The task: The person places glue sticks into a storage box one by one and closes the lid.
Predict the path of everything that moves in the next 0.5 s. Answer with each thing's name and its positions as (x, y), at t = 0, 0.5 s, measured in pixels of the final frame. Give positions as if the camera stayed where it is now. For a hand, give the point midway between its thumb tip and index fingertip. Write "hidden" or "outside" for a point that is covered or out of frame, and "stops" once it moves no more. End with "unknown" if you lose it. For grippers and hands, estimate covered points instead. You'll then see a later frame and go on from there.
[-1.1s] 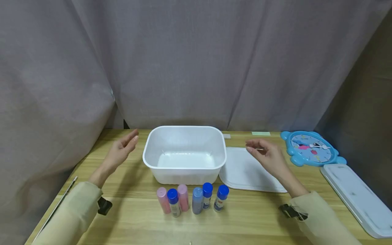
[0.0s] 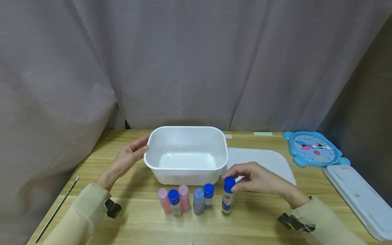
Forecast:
white glue stick with blue cap: (228, 195) (204, 133)
right hand: (234, 182) (215, 117)

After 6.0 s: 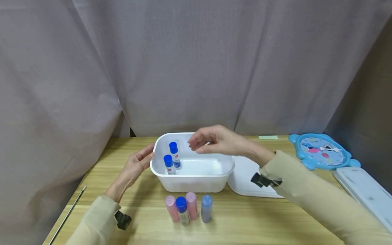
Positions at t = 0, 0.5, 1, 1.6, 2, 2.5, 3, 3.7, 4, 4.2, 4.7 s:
translucent light blue glue stick: (206, 209) (206, 209) (212, 209) (197, 151) (185, 162) (181, 166) stops
translucent pink glue stick: (192, 206) (192, 206) (192, 206) (192, 206) (192, 206) (192, 206) (192, 206) (192, 207) (198, 207) (203, 201) (208, 147)
right hand: (200, 150) (212, 204) (217, 195) (207, 138) (191, 152) (186, 160) (189, 157) (197, 198) (202, 197) (208, 187) (220, 131)

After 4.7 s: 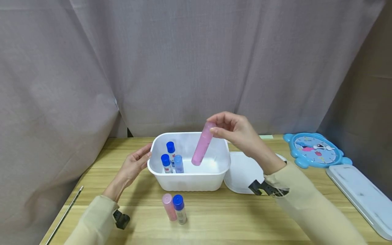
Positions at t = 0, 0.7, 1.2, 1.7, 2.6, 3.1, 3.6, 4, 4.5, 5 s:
translucent pink glue stick: (203, 144) (187, 153) (186, 155) stops
white glue stick with blue cap: (180, 209) (180, 209) (180, 209) (180, 209) (180, 210) (191, 176) (197, 161) (193, 166) stops
right hand: (215, 128) (192, 141) (191, 145) (193, 140) (184, 201) (201, 159) (204, 151) (199, 161) (198, 161) (193, 158)

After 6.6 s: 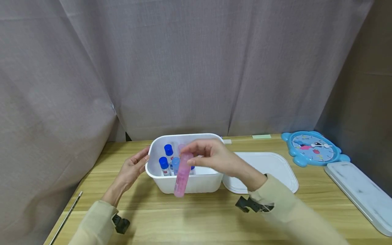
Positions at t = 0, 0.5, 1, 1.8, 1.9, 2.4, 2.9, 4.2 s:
translucent pink glue stick: (183, 175) (204, 139) (199, 151) (197, 155) stops
right hand: (191, 158) (214, 126) (203, 140) (201, 145) (201, 143) (262, 142) (301, 166) (299, 167)

